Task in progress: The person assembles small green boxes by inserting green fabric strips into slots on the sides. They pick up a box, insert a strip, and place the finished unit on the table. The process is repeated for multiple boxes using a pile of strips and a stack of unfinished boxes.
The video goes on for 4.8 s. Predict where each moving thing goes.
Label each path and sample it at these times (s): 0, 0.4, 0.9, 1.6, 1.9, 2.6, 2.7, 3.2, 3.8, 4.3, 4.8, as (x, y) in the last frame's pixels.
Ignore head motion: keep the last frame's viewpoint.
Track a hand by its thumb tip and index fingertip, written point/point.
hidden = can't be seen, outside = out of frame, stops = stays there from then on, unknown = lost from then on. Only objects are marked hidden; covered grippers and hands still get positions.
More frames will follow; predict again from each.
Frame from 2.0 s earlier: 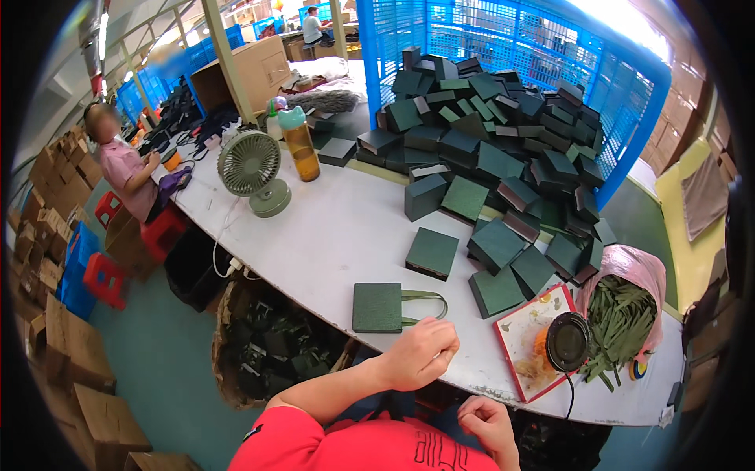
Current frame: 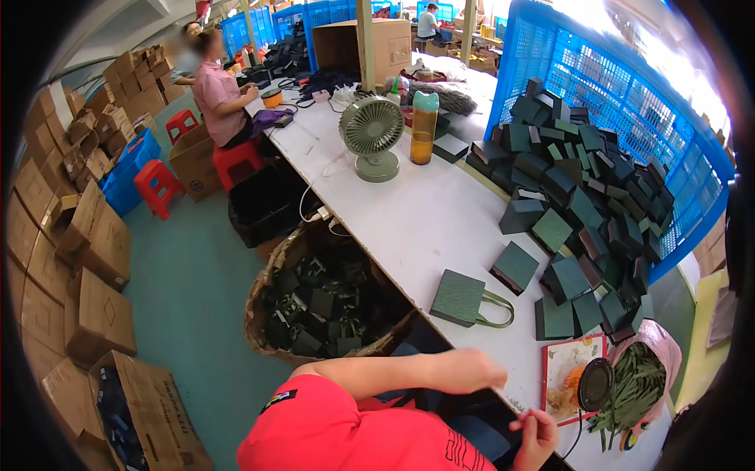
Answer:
green box with ribbon handles: (457, 298) (458, 296) (468, 311) (435, 314) (482, 356) (497, 350) (498, 348) (501, 344) (371, 290) hidden hidden
left hand: (492, 391)/(492, 387) (470, 334)/(489, 296) (452, 347)/(487, 277) (421, 347)/(453, 283) (455, 379)/(503, 335) (468, 373)/(520, 331) (469, 372)/(521, 328) (468, 379)/(527, 312) (368, 323)/(390, 262) (445, 270)/(456, 242) (515, 221)/(506, 189)
right hand: (524, 420)/(523, 411) (527, 425)/(529, 418) (495, 430)/(494, 423) (496, 384)/(501, 377) (487, 359)/(493, 355) (554, 387)/(553, 378) (548, 388)/(546, 380) (504, 385)/(482, 378) (511, 393)/(499, 394) (485, 401)/(482, 395) (483, 406)/(479, 403)

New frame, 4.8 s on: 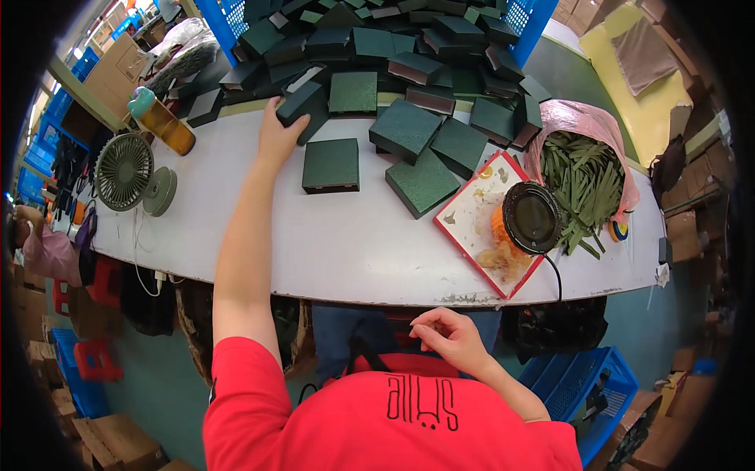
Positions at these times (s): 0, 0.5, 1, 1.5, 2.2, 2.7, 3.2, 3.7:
small dark green box: (205, 107) (205, 107) (205, 107) (205, 107) (228, 98) (245, 160) (268, 193) (431, 261)
small dark green box: (303, 111) (293, 189) stops
left hand: (306, 118)/(275, 96) (253, 173)/(240, 169) (197, 130)/(176, 144) (179, 126)/(167, 146) (227, 108)/(212, 97) (242, 183)/(232, 156) (260, 221)/(224, 192) (387, 290)/(419, 250)
right hand: (419, 329)/(414, 325) (421, 325)/(417, 320) (408, 313)/(405, 308) (402, 313)/(401, 306) (387, 311)/(385, 300) (528, 292)/(530, 285) (562, 200)/(564, 200) (647, 262)/(647, 250)

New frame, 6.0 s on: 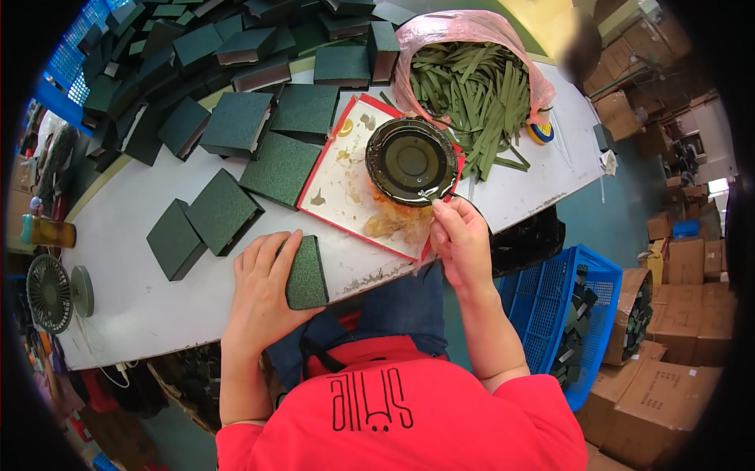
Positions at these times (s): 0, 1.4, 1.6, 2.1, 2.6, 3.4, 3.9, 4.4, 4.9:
small dark green box: (303, 273) (333, 296) (339, 302) (329, 296) (297, 287) (296, 299) (326, 302) (334, 303) (333, 302)
green fabric strip: (434, 230) (363, 325) (364, 322) (368, 314) (347, 301) (403, 284) (406, 269) (401, 270) (393, 280)
left hand: (312, 307)/(300, 235) (337, 325)/(337, 249) (338, 326)/(350, 258) (331, 320)/(333, 249) (311, 317)/(293, 242) (312, 331)/(287, 256) (327, 329)/(323, 260) (338, 333)/(336, 261) (338, 329)/(333, 255)
right hand: (439, 202)/(443, 215) (358, 320)/(372, 324) (358, 326)/(372, 334) (372, 286)/(369, 283) (614, 314)/(585, 324) (470, 248)/(451, 233) (453, 219)/(439, 226) (442, 200)/(440, 215) (445, 229)/(441, 238)

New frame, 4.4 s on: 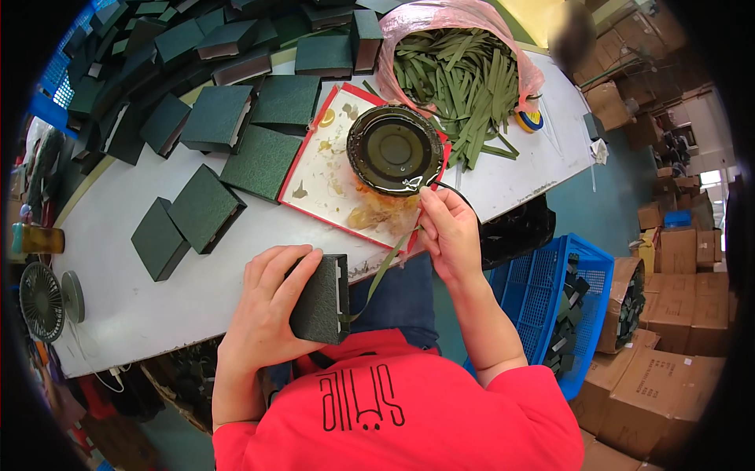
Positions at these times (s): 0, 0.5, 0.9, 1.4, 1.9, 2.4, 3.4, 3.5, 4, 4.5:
small dark green box: (319, 298) (317, 298) (324, 308) (325, 313) (327, 314) (307, 305) (250, 281) (241, 281) (254, 277) (257, 272)
green fabric strip: (387, 263) (379, 273) (371, 338) (371, 333) (371, 320) (368, 302) (327, 250) (311, 241) (229, 228) hidden
left hand: (324, 329)/(319, 255) (324, 325)/(315, 249) (334, 337)/(323, 252) (332, 335)/(328, 261) (329, 339)/(329, 266) (315, 331)/(305, 257) (275, 315)/(242, 244) (263, 315)/(232, 246) (224, 288)/(210, 288) (275, 312)/(264, 294)
right hand: (427, 189)/(426, 205) (431, 219)/(427, 229) (360, 281)/(369, 291) (355, 286)/(370, 298) (370, 285)/(359, 277) (606, 309)/(601, 326) (564, 196)/(552, 188) (567, 181)/(552, 186) (450, 116)/(450, 106) (455, 106)/(458, 105)

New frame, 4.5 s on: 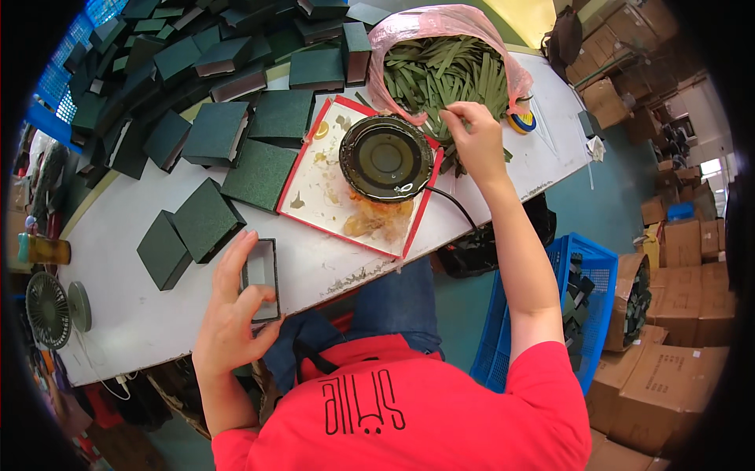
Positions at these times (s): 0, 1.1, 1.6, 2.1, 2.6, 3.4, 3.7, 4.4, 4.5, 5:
small dark green box: (258, 280) (289, 286) (286, 283) (306, 295) (310, 300) (302, 297) (306, 302) (294, 291) (290, 291) (316, 305)
green fabric strip: hidden (283, 304) (280, 302) (297, 317) (300, 321) (297, 320) (302, 326) (290, 317) (286, 316) (309, 334)
green fabric strip: (448, 139) (413, 232) (420, 232) (338, 314) (340, 319) (339, 309) (349, 315) (335, 302) (329, 302) (370, 308)
left hand: (276, 319)/(265, 300) (297, 320)/(287, 249) (298, 315)/(279, 243) (315, 325)/(306, 248) (316, 327)/(314, 254) (309, 325)/(304, 254) (312, 328)/(309, 258) (306, 320)/(291, 248) (304, 320)/(287, 248) (322, 333)/(310, 261)
right hand: (446, 113)/(450, 112) (421, 198)/(417, 212) (432, 206)/(429, 217) (345, 315)/(351, 322) (339, 322)/(354, 327) (383, 271)/(380, 260) (349, 303)/(354, 300) (464, 241)/(447, 234) (488, 250)/(468, 249) (369, 334)/(341, 302)

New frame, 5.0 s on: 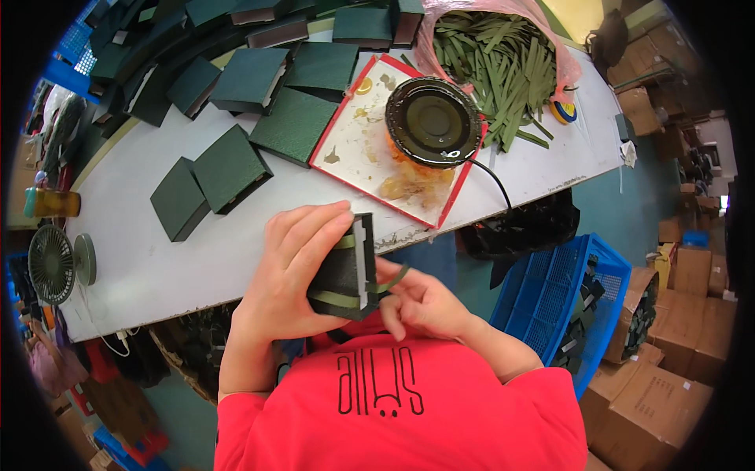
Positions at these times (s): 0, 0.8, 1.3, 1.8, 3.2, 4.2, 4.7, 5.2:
small dark green box: (344, 267) (316, 272) (338, 272) (334, 270) (347, 289) (350, 293) (323, 289) (325, 277)
green fabric strip: (333, 299) (302, 297) (326, 298) (324, 295) (340, 312) (343, 314) (303, 315) (313, 305)
green fabric strip: (398, 277) (428, 260) (426, 247) (422, 245) (405, 299) (397, 306) (387, 287) (376, 268)
left hand: (345, 299)/(346, 218) (322, 304)/(318, 229) (340, 302)/(347, 230) (336, 300)/(341, 228) (348, 315)/(370, 241) (348, 316)/(372, 244) (333, 325)/(320, 229) (335, 307)/(330, 227)
right hand: (394, 305)/(368, 267) (482, 203)/(470, 199) (465, 173)/(460, 181) (459, 170)/(458, 184) (375, 259)/(389, 268) (380, 257)/(381, 260) (584, 228)/(553, 243) (401, 280)/(403, 282)

